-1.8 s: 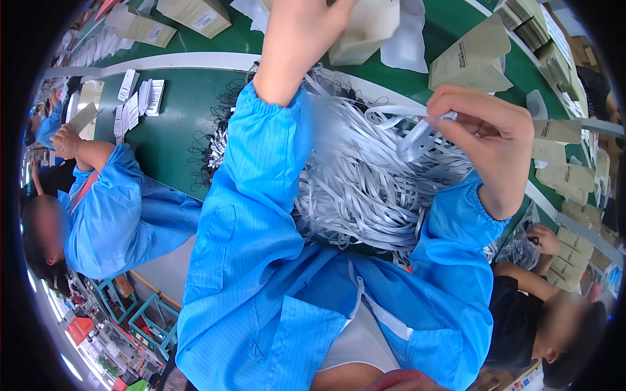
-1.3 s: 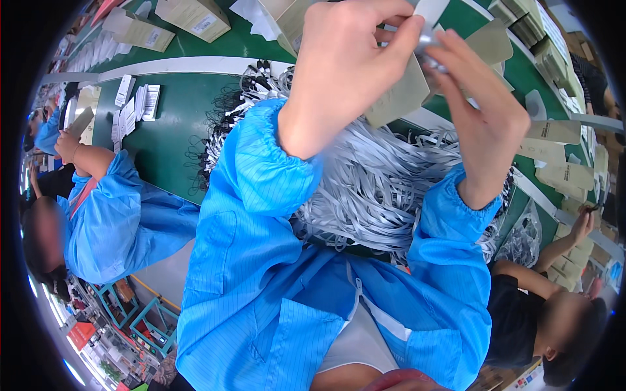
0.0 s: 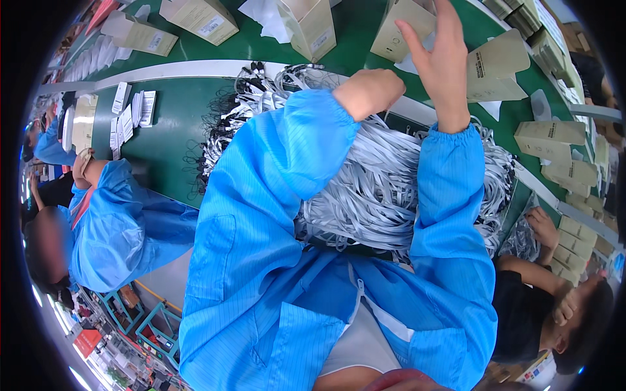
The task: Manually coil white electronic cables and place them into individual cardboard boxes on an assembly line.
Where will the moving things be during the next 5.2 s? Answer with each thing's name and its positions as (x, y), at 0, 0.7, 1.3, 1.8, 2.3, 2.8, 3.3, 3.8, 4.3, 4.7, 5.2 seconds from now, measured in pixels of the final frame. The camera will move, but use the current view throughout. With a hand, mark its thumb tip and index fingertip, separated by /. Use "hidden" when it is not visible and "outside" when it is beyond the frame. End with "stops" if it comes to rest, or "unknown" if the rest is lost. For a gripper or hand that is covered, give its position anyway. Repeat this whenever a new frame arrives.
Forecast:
beige cardboard box: (403, 29) (487, 38) stops
beige cardboard box: (311, 29) (311, 29) (311, 29) (311, 29) (311, 29) (311, 29) (435, 61) (428, 31) (411, 29) (437, 12) (437, 12)
white flat cable: hidden (440, 34) (478, 150) (487, 125) (429, 34) (502, 70) (495, 89) hidden hidden hidden hidden
white flat cable: hidden hidden hidden hidden hidden hidden hidden hidden hidden (436, 117) (443, 79)
left hand: (384, 102)/(385, 97) (265, 3)/outside (437, 140)/(442, 139) (434, 85)/(452, 75) (410, 6)/outside (431, 68)/(439, 3) (416, 87)/(438, 27) (426, 70)/(417, 14) (397, 90)/(380, 70) (420, 96)/(423, 90) (405, 19)/(414, 10)
right hand: (414, 19)/outside (440, 121)/(429, 118) (599, 153)/(556, 121) (603, 192)/(583, 144) (372, 90)/(366, 50) (532, 48)/(511, 62) (591, 122)/(563, 96) (460, 21)/(438, 13) (431, 29)/(436, 11) (476, 60)/(491, 18) (441, 127)/(429, 103)

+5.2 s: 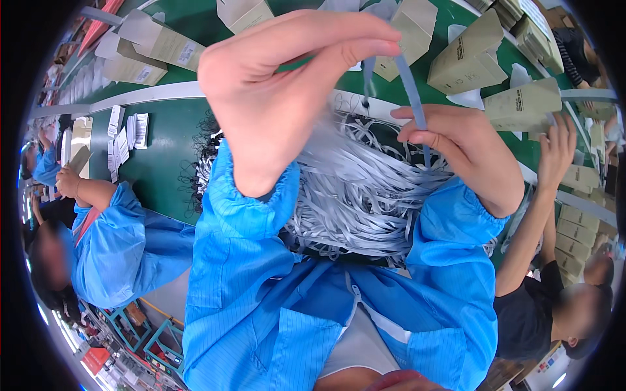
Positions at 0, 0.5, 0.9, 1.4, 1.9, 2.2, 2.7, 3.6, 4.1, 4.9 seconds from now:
beige cardboard box: (245, 14) (245, 14) (245, 14) (245, 14) (245, 14) (245, 14) (348, 16) (358, 40) (390, 43) (407, 32)
white flat cable: (409, 88) (478, 103) (440, 72) (351, 58) (379, 46) (448, 60) (496, 83) (382, 22) hidden hidden
left hand: (359, 36)/(368, 26) (413, 117)/(428, 96) (403, 76)/(401, 99) (363, 2)/(374, 42) (354, 41)/(353, 53) (392, 77)/(384, 82) (336, 49)/outside (377, 55)/(365, 11) (382, 56)/(378, 11) (350, 61)/(329, 29)
right hand: (415, 134)/(403, 112) (477, 92)/(461, 103) (581, 124)/(544, 58) (314, 94)/(323, 39) (395, 17)/(394, 43) (416, 20)/(411, 40) (529, 70)/(520, 67) (386, 32)/(390, 13) (369, 50)/(374, 38) (390, 117)/(385, 102)

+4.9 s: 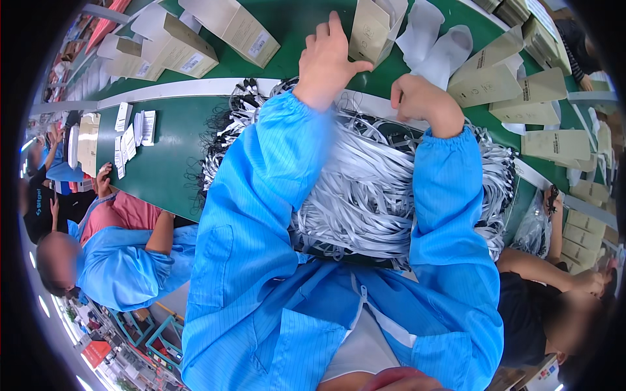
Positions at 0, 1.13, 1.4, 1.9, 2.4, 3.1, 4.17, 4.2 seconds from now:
white flat cable: hidden (497, 139) (447, 57) (424, 38) (381, 101) (402, 88) (430, 39) (427, 34)
left hand: (362, 60)/(340, 26) (470, 165)/(467, 168) (446, 64)/(455, 85) (416, 25)/(435, 61) (405, 79)/(360, 126) (375, 120)/(332, 130) (413, 68)/(420, 81) (409, 57)/(422, 72)
right hand: (401, 119)/(397, 103) (519, 131)/(537, 112) (467, 109)/(480, 72) (455, 62)/(451, 47) unknown

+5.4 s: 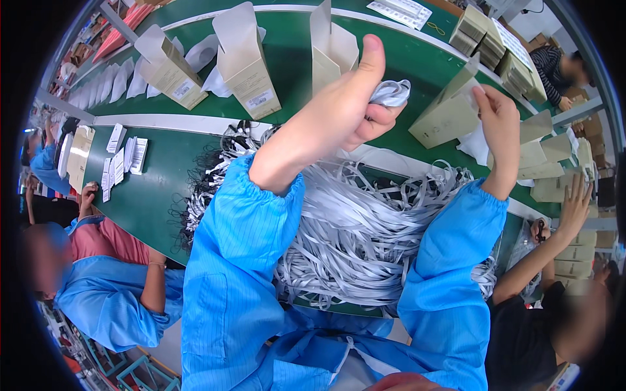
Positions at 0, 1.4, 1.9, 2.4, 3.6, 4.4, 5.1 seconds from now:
beige cardboard box: (448, 112) (426, 146) (426, 146) (426, 146) (426, 146) (426, 146) hidden
white flat cable: (389, 94) (402, 50) hidden hidden hidden hidden hidden
white flat cable: hidden hidden hidden (397, 137) (421, 121) (290, 90) (466, 119)
left hand: (380, 31)/(361, 114) (373, 160)/(358, 154) (365, 150)/(371, 149) (380, 105)/(393, 104) (379, 183)/(381, 180) (261, 90)/(265, 93) (412, 324)/(406, 291)
right hand: (474, 92)/(475, 90) (429, 57)/(428, 40) (407, 75)/(410, 35) (377, 208)/(369, 138) (532, 223)/(563, 148) (295, 138)/(294, 122) (494, 68)/(474, 105)

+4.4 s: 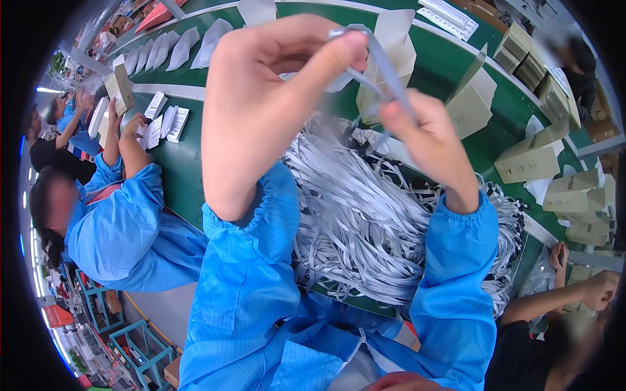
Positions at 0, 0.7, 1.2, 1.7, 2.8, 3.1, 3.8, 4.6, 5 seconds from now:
beige cardboard box: (388, 68) (388, 68) (388, 68) (373, 88) (479, 117) stops
white flat cable: (381, 68) (531, 126) (485, 46) hidden hidden hidden hidden hidden hidden
white flat cable: hidden hidden hidden hidden hidden hidden (488, 98) (443, 118) (450, 61)
left hand: (369, 54)/(364, 61) (481, 312)/(483, 275) (390, 336)/(424, 302) (415, 261)/(417, 251) (403, 177)/(406, 178) (410, 183)/(410, 185) (437, 58)/(447, 49) (464, 169)/(488, 107) outside/(459, 29)
right hand: (372, 118)/(367, 106) (554, 85)/(538, 114) (531, 14)/(506, 19) (426, 45)/(423, 34) (437, 94)/(439, 82) (429, 100)/(432, 91) (430, 127)/(413, 79) (461, 84)/(455, 96) (488, 89)/(476, 76)

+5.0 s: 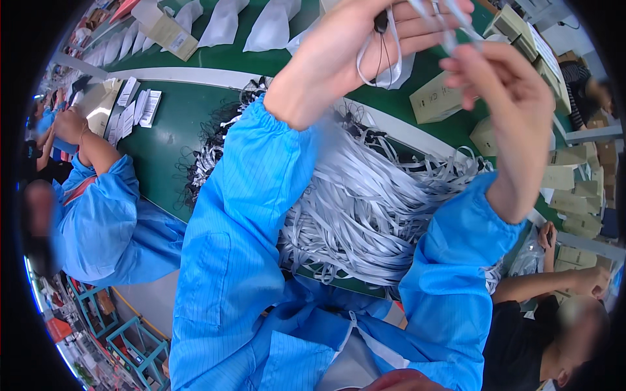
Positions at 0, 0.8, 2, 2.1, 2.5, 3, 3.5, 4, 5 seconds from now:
white flat cable: (430, 24) (415, 52) hidden hidden hidden hidden hidden hidden hidden
left hand: outside outside/(415, 7) (354, 28)/(372, 24) (356, 31)/(375, 28) (347, 82)/(379, 75) (290, 222)/(344, 185) (266, 330)/(311, 284) (260, 342)/(285, 301) (285, 96)/(291, 87)
right hand: (473, 53)/(459, 40) (417, 41)/(410, 19) (250, 128)/(254, 126) (263, 120)/(267, 119) (263, 120)/(268, 119) unknown

